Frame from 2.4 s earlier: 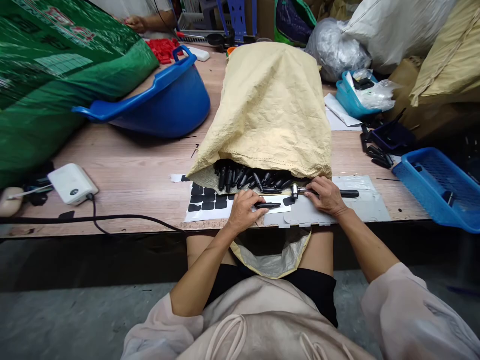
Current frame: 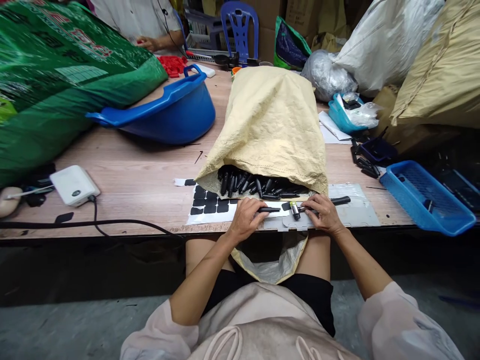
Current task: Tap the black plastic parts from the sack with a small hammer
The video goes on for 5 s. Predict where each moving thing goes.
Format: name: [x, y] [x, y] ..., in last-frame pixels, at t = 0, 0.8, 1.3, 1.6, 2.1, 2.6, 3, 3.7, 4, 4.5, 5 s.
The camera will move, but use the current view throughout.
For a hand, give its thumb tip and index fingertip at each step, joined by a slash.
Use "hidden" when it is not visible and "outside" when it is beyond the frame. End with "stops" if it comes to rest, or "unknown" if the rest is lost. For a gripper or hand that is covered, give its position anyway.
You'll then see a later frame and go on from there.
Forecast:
small hammer with black handle: [319, 205] [320, 206] [320, 205] [320, 205] [320, 205] [321, 205] [321, 205] [320, 205] [320, 211] [302, 223] [305, 227]
black plastic part: [268, 209] [276, 249] hidden hidden hidden hidden hidden hidden hidden hidden hidden
black plastic part: hidden hidden [240, 178] [232, 194] [265, 211] [265, 211] [272, 207] [267, 211] stops
left hand: [268, 213]/[268, 210] [275, 243]/[278, 239] [244, 181]/[241, 177] [237, 197]/[236, 191] [268, 215]/[267, 205] [267, 217]/[267, 206] [277, 211]/[274, 208] [267, 215]/[267, 208] stops
right hand: [306, 208]/[301, 205] [305, 209]/[301, 205] [305, 210]/[301, 204] [306, 210]/[301, 205] [305, 210]/[301, 205] [306, 209]/[303, 205] [305, 209]/[303, 205] [306, 208]/[304, 207] [305, 208]/[299, 204] [286, 217]/[277, 203] [291, 216]/[283, 205]

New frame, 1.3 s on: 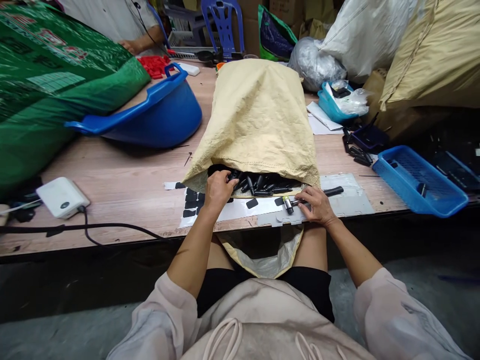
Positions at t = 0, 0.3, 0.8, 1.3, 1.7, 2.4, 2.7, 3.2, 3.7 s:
small hammer with black handle: [313, 198] [313, 198] [313, 198] [314, 198] [314, 198] [313, 198] [313, 204] [294, 217] [297, 220]
black plastic part: [231, 177] [224, 193] [258, 208] [259, 208] [265, 204] [261, 208] stops
left hand: [235, 180]/[232, 176] [229, 196]/[228, 190] [262, 212]/[261, 202] [262, 213]/[261, 203] [271, 207]/[267, 204] [261, 211]/[261, 205] stops
right hand: [299, 203]/[295, 198] [300, 203]/[295, 199] [299, 203]/[295, 199] [300, 203]/[297, 199] [299, 203]/[297, 199] [300, 201]/[298, 200] [297, 202]/[291, 198] [278, 212]/[268, 199] [284, 211]/[275, 200]

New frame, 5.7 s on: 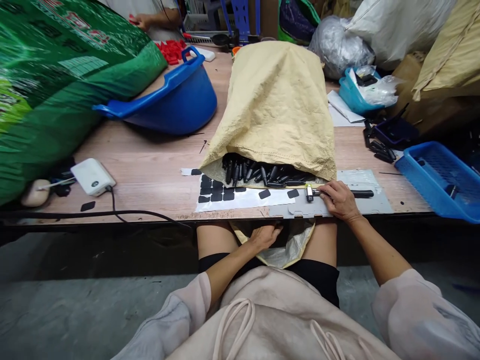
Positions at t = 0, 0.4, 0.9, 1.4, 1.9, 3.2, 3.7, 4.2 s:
small hammer with black handle: [339, 194] [339, 194] [338, 194] [339, 194] [339, 194] [339, 194] [310, 211] [309, 214]
black plastic part: hidden [233, 180] [245, 183] [273, 199] stops
left hand: [283, 231]/[283, 228] [239, 179]/[239, 178] [248, 186]/[246, 184] [275, 202]/[274, 198] stops
right hand: [321, 193]/[317, 191] [321, 193]/[317, 190] [321, 194]/[316, 191] [321, 194]/[317, 191] [321, 194]/[317, 191] [324, 193]/[322, 191] [297, 204]/[289, 193] [298, 207]/[287, 196]

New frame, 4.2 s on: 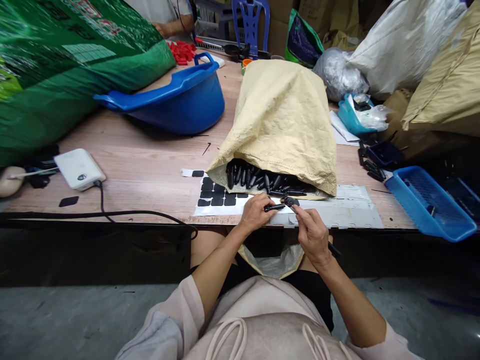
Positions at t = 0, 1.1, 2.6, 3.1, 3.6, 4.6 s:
small hammer with black handle: [311, 225] [344, 201] stops
black plastic part: [274, 207] [286, 240] hidden hidden hidden hidden
left hand: [275, 210]/[275, 208] [286, 242]/[284, 237] unknown
right hand: [299, 217]/[290, 206] [332, 205]/[328, 201] stops

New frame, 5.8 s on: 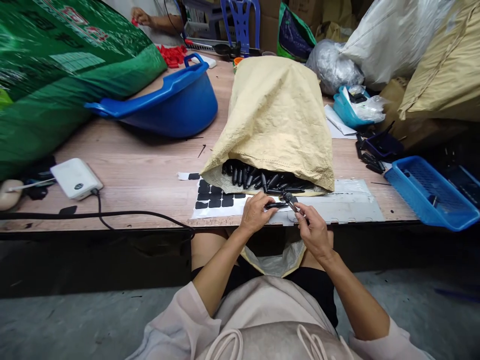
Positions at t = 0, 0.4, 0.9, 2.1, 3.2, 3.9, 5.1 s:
small hammer with black handle: [310, 222] [304, 227] [321, 213] [352, 203] [353, 203] [353, 202] [304, 232]
black plastic part: [276, 205] [273, 206] [276, 205] [280, 247] hidden hidden hidden
black plastic part: hidden hidden hidden hidden [261, 181] [270, 207] [273, 208]
left hand: [275, 209]/[275, 204] [275, 208]/[275, 205] [275, 208]/[274, 205] [277, 248]/[277, 244] [263, 187]/[258, 185] [268, 208]/[271, 199] [276, 212]/[275, 208]
right hand: [298, 214]/[292, 205] [293, 218]/[283, 205] [315, 210]/[309, 196] [340, 189]/[341, 184] [340, 189]/[340, 184] [340, 189]/[340, 184] [296, 222]/[287, 209]

